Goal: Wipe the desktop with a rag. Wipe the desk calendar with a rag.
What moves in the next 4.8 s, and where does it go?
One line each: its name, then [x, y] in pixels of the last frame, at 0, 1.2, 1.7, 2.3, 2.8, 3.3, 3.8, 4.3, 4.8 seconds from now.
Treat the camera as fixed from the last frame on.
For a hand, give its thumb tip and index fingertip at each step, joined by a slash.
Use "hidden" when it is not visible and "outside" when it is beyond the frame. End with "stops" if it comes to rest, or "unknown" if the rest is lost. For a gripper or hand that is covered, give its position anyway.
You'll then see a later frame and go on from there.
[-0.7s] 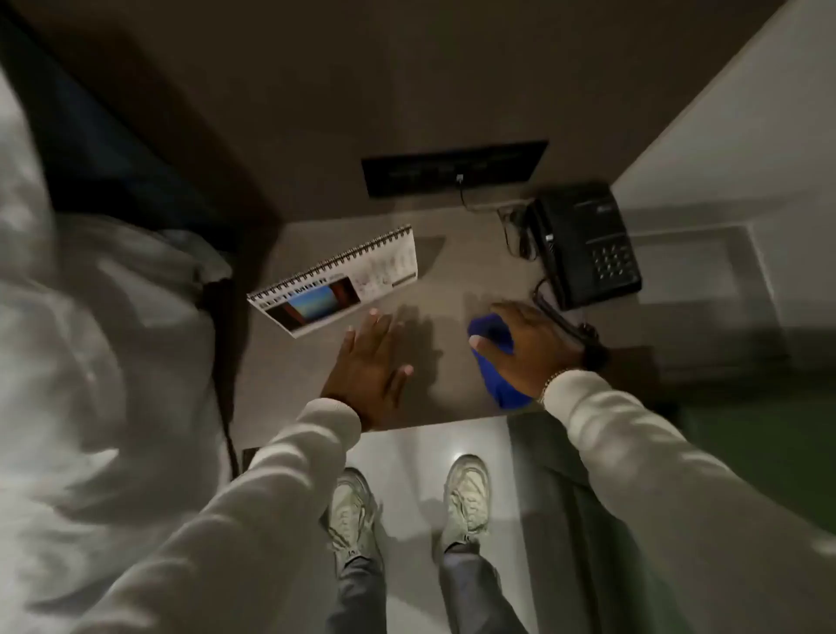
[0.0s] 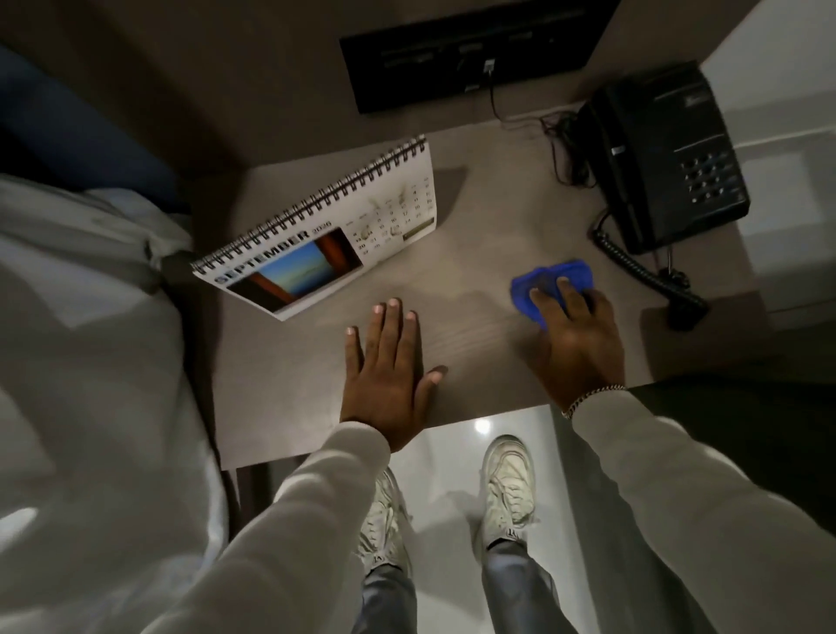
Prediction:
blue rag: [554, 298] [398, 278] [337, 307] [323, 303] [329, 305] [378, 258] [400, 238] [410, 218] [412, 214]
left hand: [436, 369]/[406, 314] [338, 261]/[372, 155] [338, 274]/[373, 157] stops
right hand: [546, 336]/[544, 297] [405, 264]/[435, 235] [313, 298]/[354, 274] [298, 294]/[335, 266] [306, 292]/[349, 267] [350, 256]/[390, 232] [369, 235]/[409, 209] [374, 221]/[411, 197] [371, 222]/[411, 195]

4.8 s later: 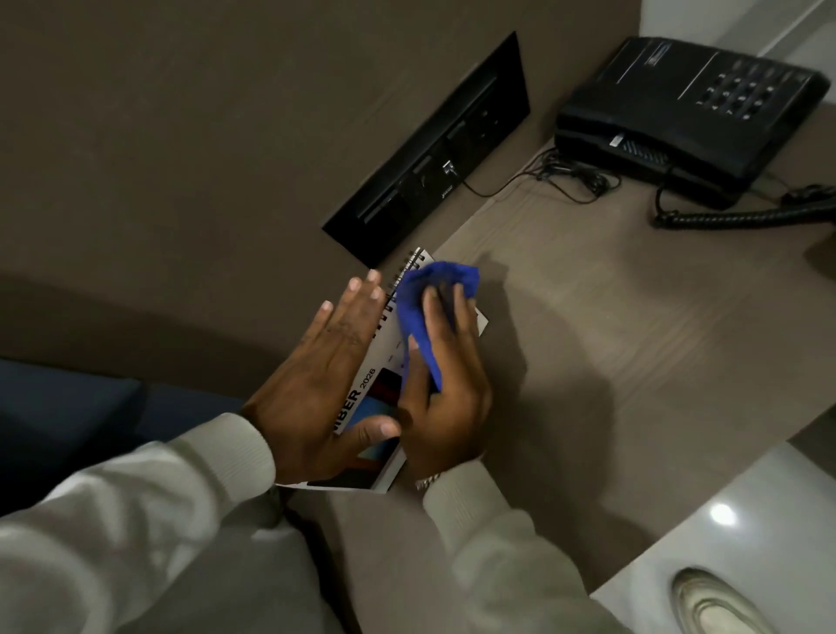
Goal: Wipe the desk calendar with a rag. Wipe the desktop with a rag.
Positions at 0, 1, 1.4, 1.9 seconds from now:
blue rag: [432, 311] [676, 303] [684, 321] [723, 368]
left hand: [405, 418]/[381, 290] [511, 429]/[432, 347] [579, 491]/[500, 446] [384, 507]/[304, 519]
right hand: [416, 346]/[437, 299] [717, 363]/[650, 309] [655, 415]/[642, 317] [446, 238]/[474, 242]

